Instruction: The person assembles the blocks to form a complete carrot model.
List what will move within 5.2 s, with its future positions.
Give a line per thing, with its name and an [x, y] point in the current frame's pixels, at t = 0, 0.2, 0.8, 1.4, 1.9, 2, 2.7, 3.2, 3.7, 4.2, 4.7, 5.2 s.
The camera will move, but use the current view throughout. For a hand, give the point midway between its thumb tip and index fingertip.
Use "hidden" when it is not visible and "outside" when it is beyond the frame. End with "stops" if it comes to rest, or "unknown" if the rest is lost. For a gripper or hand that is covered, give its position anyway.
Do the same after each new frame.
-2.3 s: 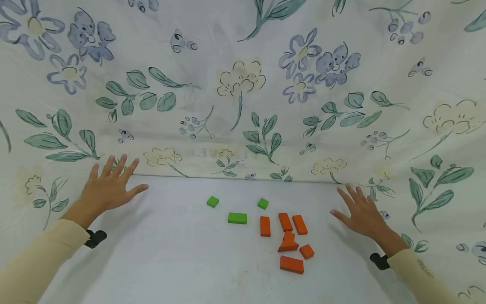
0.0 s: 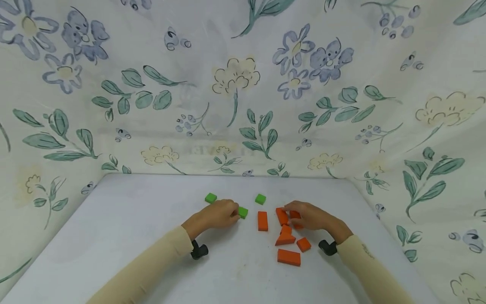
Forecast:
green rectangular block: [241, 212] [244, 208] [245, 203] stops
orange rectangular block: [263, 221] [263, 221] [262, 220] [262, 221] [228, 218] [222, 219] [215, 223] [216, 224] [216, 224] [217, 225] stops
orange rectangular block: [282, 216] [282, 216] [282, 216] [282, 216] [282, 215] [282, 216] [282, 216] [283, 214] [279, 205] [246, 219] [233, 227] [229, 228]
left hand: [233, 219] [240, 220] [255, 220] [255, 222] [223, 221] [216, 222] [209, 225] [209, 225] [209, 225] [211, 225] stops
right hand: [281, 218] [279, 217] [279, 217] [278, 217] [279, 217] [279, 217] [278, 216] [280, 215] [274, 207] [244, 220] [230, 228] [226, 229]

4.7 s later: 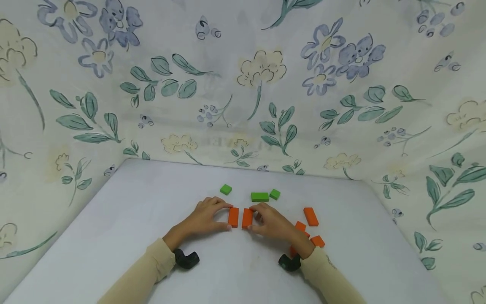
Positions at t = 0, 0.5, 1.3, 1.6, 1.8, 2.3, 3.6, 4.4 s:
right hand: [244, 219] [240, 220] [240, 219] [240, 218] [240, 218] [240, 218] [302, 207] [305, 210]

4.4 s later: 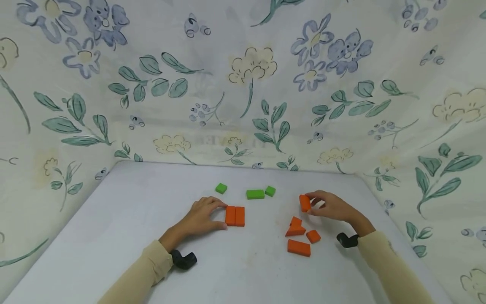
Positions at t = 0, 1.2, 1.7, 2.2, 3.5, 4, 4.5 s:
orange rectangular block: [305, 203] [250, 217] [252, 217] [253, 216] [254, 212] stops
small orange square block: [295, 222] [295, 222] [295, 222] hidden [296, 220] [297, 217] [264, 219]
right hand: [300, 205] [245, 218] [247, 218] [247, 217] [293, 221] [294, 218] [263, 222]

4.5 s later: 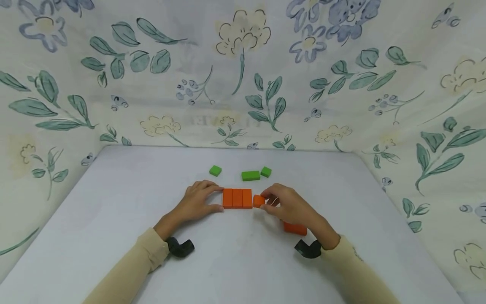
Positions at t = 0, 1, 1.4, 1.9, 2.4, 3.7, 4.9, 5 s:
small orange square block: [259, 201] [234, 212] stops
small orange square block: [310, 216] [310, 216] [310, 216] [310, 216] [310, 216] [310, 215] [304, 198] [295, 197]
right hand: [258, 204] [231, 214] [231, 214] [230, 213] [229, 213] [309, 212] [303, 202] [293, 201]

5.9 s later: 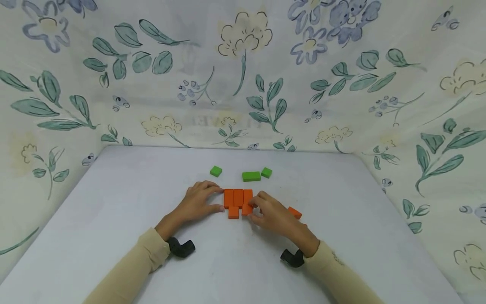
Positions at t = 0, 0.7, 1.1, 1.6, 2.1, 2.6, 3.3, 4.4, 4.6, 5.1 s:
orange rectangular block: [298, 227] [298, 227] [298, 227] [298, 227] [298, 227] [298, 227] [295, 228] [292, 229] [285, 224] [262, 216]
right hand: [244, 213] [242, 213] [241, 214] [241, 214] [241, 214] [287, 213] [297, 232] [293, 232] [288, 228] [264, 219]

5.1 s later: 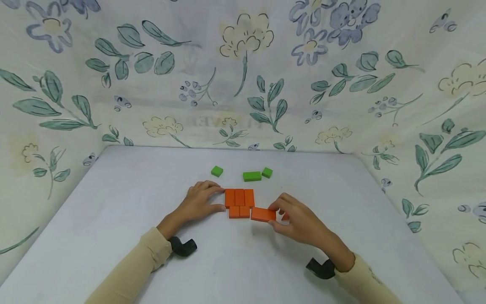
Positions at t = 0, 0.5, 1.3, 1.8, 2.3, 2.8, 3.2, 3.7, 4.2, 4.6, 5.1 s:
orange rectangular block: [264, 215] [246, 214] [240, 217] [240, 220] stops
orange triangular block: [293, 213] [293, 213] [293, 213] [293, 213] [293, 213] [293, 213] [293, 213] [290, 215] [297, 226] [292, 227] [288, 225]
right hand: [265, 218] [247, 218] [240, 220] [240, 223] [241, 224] [241, 224] [241, 225] [277, 212] [292, 218] [295, 229] [293, 227]

